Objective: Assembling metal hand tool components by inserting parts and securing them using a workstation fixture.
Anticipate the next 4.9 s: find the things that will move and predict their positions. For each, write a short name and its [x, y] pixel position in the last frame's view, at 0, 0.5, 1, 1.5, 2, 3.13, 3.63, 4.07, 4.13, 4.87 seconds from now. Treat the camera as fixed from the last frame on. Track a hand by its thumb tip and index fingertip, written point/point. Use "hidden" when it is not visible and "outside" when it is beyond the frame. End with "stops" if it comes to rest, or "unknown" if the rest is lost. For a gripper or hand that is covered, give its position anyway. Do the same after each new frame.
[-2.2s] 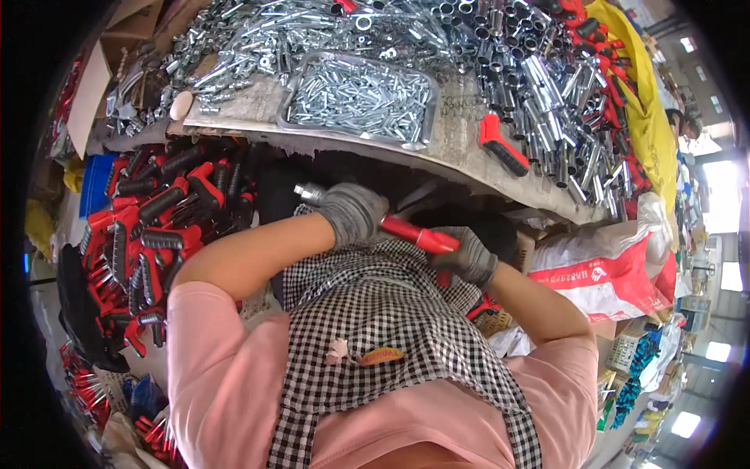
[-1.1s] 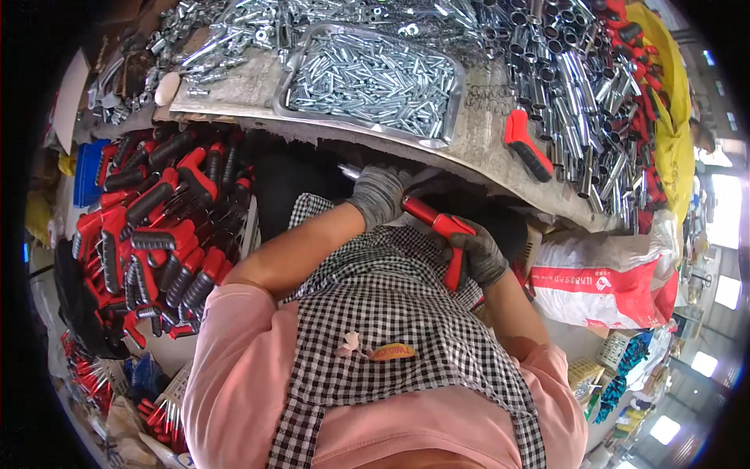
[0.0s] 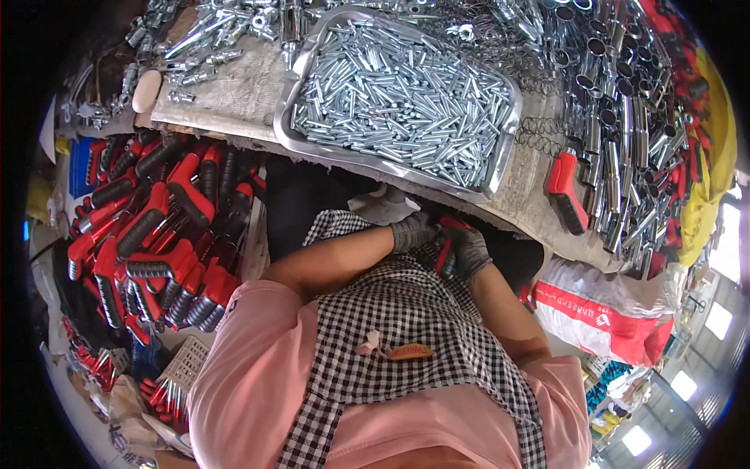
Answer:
assembled chrome tool with red pistol grip: [438, 237] [431, 218] [430, 231] [428, 249] [426, 275] hidden hidden hidden hidden hidden
left hand: [436, 229]/[437, 225] [451, 226]/[455, 225] [410, 230]/[419, 217] [432, 236]/[436, 224] [363, 171]/[374, 181] [476, 285]/[487, 264] [467, 264]/[475, 237] outside outside [519, 181]/[504, 84]
right hand: [445, 224]/[444, 220] [453, 186]/[455, 178] [393, 170]/[399, 166] [396, 188]/[399, 188] [443, 306]/[431, 281] [511, 275]/[520, 266] [541, 260]/[539, 256] [466, 162]/[470, 147] [442, 157]/[445, 139] [468, 208]/[448, 163]

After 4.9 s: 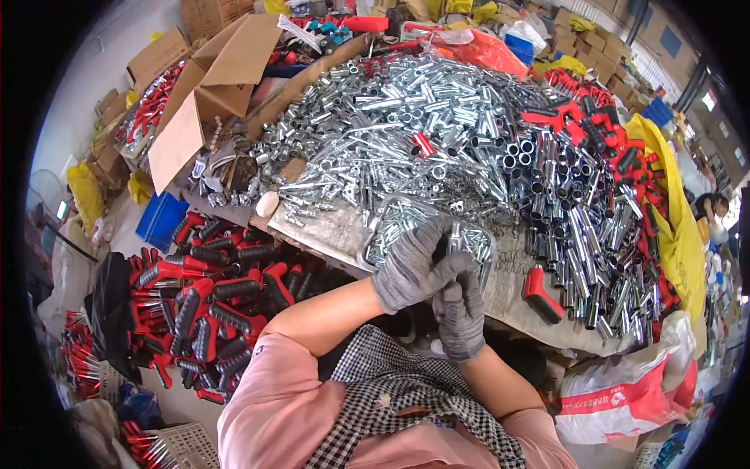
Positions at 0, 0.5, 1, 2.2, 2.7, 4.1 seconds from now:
slim silver inner cylinder: [455, 240] [469, 296] [492, 282] [479, 343] [515, 328] [481, 345]
left hand: [465, 260]/[457, 228] [481, 302]/[493, 265] [330, 130]/[308, 116] [484, 357]/[474, 342] [532, 252]/[521, 240] [437, 330]/[444, 309]
right hand: [454, 287]/[446, 275] [459, 322]/[460, 301] [477, 309]/[468, 290] [465, 366]/[490, 320] [521, 342]/[506, 331] [492, 361]/[495, 338]

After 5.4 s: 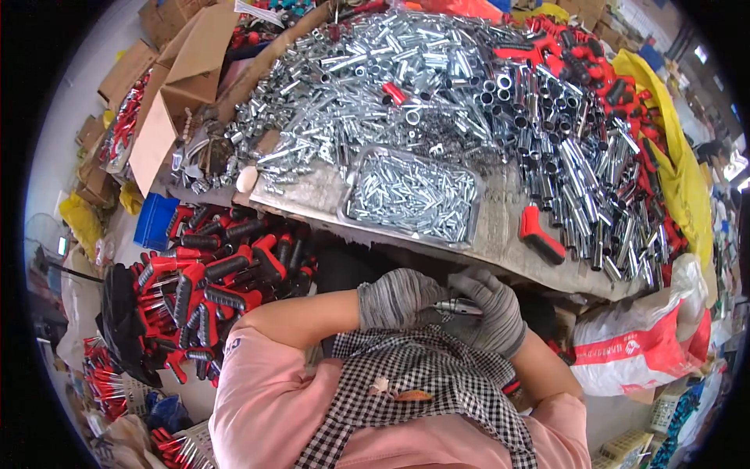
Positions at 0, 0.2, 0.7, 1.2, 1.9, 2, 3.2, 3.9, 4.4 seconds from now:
slim silver inner cylinder: [459, 307] [454, 296] [536, 255] [534, 267] [488, 282] [486, 282] hidden hidden hidden
small coil spring: [437, 305] [468, 283] [528, 235] [526, 247] [475, 266] [470, 264] hidden hidden hidden
long chrome outer tube: hidden hidden hidden hidden [449, 212] [445, 212] [467, 272] [460, 296] [458, 308]
left hand: [436, 321]/[450, 296] [441, 312]/[451, 289] [532, 185]/[531, 146] [513, 131]/[508, 124] [447, 204]/[443, 170] [442, 209]/[429, 163] [426, 209]/[425, 189] [454, 260]/[453, 264] [446, 295]/[443, 294]
right hand: [454, 321]/[457, 280] [458, 314]/[459, 277] [531, 274]/[533, 262] [535, 287]/[534, 275] [492, 304]/[498, 288] [487, 304]/[497, 286] [468, 290]/[474, 276] [452, 317]/[460, 289] [444, 325]/[457, 298]

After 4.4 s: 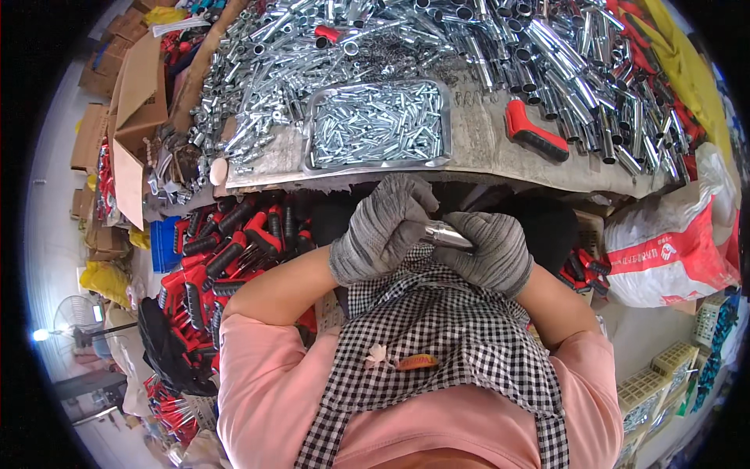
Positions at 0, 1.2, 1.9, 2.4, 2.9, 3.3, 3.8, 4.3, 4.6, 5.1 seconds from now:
short red metal sleeve: [327, 34] [327, 34] [341, 41] [381, 119] [369, 188] [330, 172] [335, 205] [340, 198] [351, 187] [401, 215]
long chrome outer tube: [446, 236] [443, 224] [451, 153] [427, 165] [399, 220] [349, 218] [335, 254] [336, 255] hidden hidden
left hand: [425, 224]/[422, 223] [430, 236]/[429, 218] [334, 17]/[319, 19] [360, 103]/[367, 90] [337, 194]/[366, 165] [295, 175]/[326, 143] [306, 209]/[341, 185] [341, 220]/[349, 211] [358, 210]/[351, 205] [400, 234]/[398, 212]
right hand: [439, 258]/[447, 224] [452, 240]/[455, 210] [477, 192]/[466, 176] [466, 201]/[441, 190] [427, 232]/[406, 227] [365, 223]/[353, 234] [407, 233]/[405, 221] [381, 59]/[379, 53] [438, 1]/outside [409, 186]/[403, 172]

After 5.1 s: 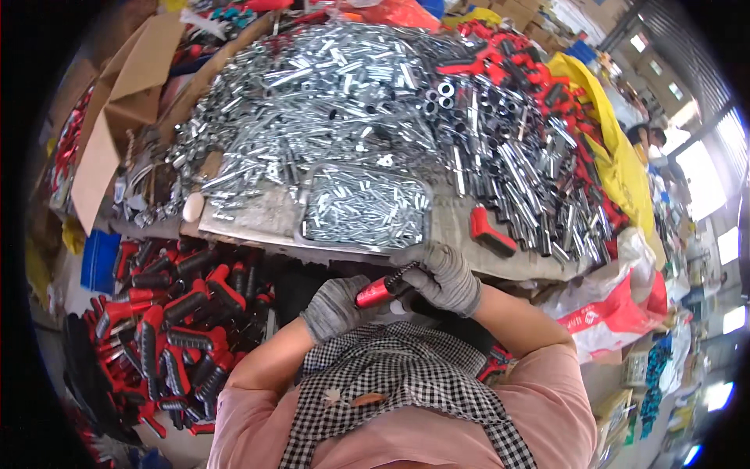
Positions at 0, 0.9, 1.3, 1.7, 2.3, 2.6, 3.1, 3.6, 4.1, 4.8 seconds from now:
red and black pistol-grip handle: [489, 232] [500, 278] [470, 320] [467, 335] [460, 310] [444, 316] [448, 332] [445, 326] [441, 294] [393, 321]
short red metal sleeve: [374, 293] [397, 295] [406, 322] [419, 357] [418, 299] [404, 313] [413, 312] [409, 324] [407, 279] [374, 288]
long chrome outer tube: hidden hidden hidden [349, 367] [339, 265] [337, 272] [334, 281] hidden hidden [325, 227]
dark coil spring: [404, 274] [426, 290] [427, 318] hidden hidden hidden hidden hidden hidden hidden
left hand: [378, 310]/[376, 290] [383, 305]/[377, 286] [385, 336]/[385, 317] [403, 381]/[418, 360] [396, 281]/[396, 268] [385, 317]/[374, 295] [384, 298]/[376, 286] [388, 316]/[377, 306] [383, 254]/[380, 239] [333, 207]/[342, 232]
right hand: [406, 270]/[402, 258] [501, 279]/[484, 257] [467, 331]/[453, 308] [465, 352]/[446, 352] [442, 324]/[443, 297] [441, 329]/[433, 312] [438, 331]/[430, 309] [442, 330]/[436, 313] [429, 314]/[427, 270] [386, 320]/[392, 286]

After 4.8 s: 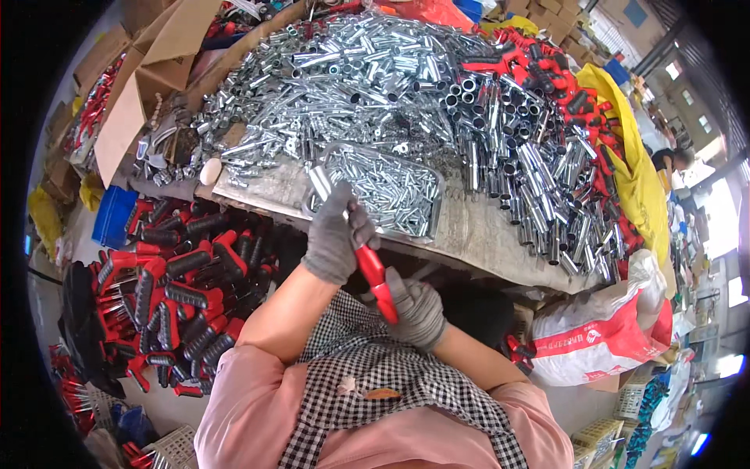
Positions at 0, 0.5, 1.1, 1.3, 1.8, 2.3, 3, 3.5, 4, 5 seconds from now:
red and black pistol-grip handle: [387, 305] [311, 327] [280, 311] [281, 312] [274, 305] [279, 306] hidden hidden hidden hidden
long chrome outer tube: [332, 199] [339, 283] [311, 264] [313, 258] [301, 252] [291, 247] [340, 276] [357, 281] [372, 297] [379, 301]
thin silver threaded rod: hidden hidden hidden [311, 197] [278, 236] [295, 234] [347, 246] [387, 255] hidden hidden
silver cylindrical nose cap: hidden hidden hidden hidden hidden hidden [352, 258] [375, 265] [381, 290] [396, 290]
left hand: [342, 181]/[348, 207] [336, 308]/[332, 305] [311, 264]/[334, 251] [313, 259]/[333, 245] [305, 249]/[305, 217] [300, 244]/[299, 245] [353, 289]/[358, 267] [371, 297]/[372, 279] [384, 312]/[388, 293] [389, 315]/[387, 294]
right hand: [381, 303]/[390, 268] [346, 181]/[348, 154] [336, 119]/[337, 112] [318, 188]/[307, 185] [285, 235]/[271, 235] [267, 133]/[280, 111] [352, 268]/[351, 244] [386, 270]/[377, 220] [389, 300]/[378, 284] [410, 288]/[407, 249]

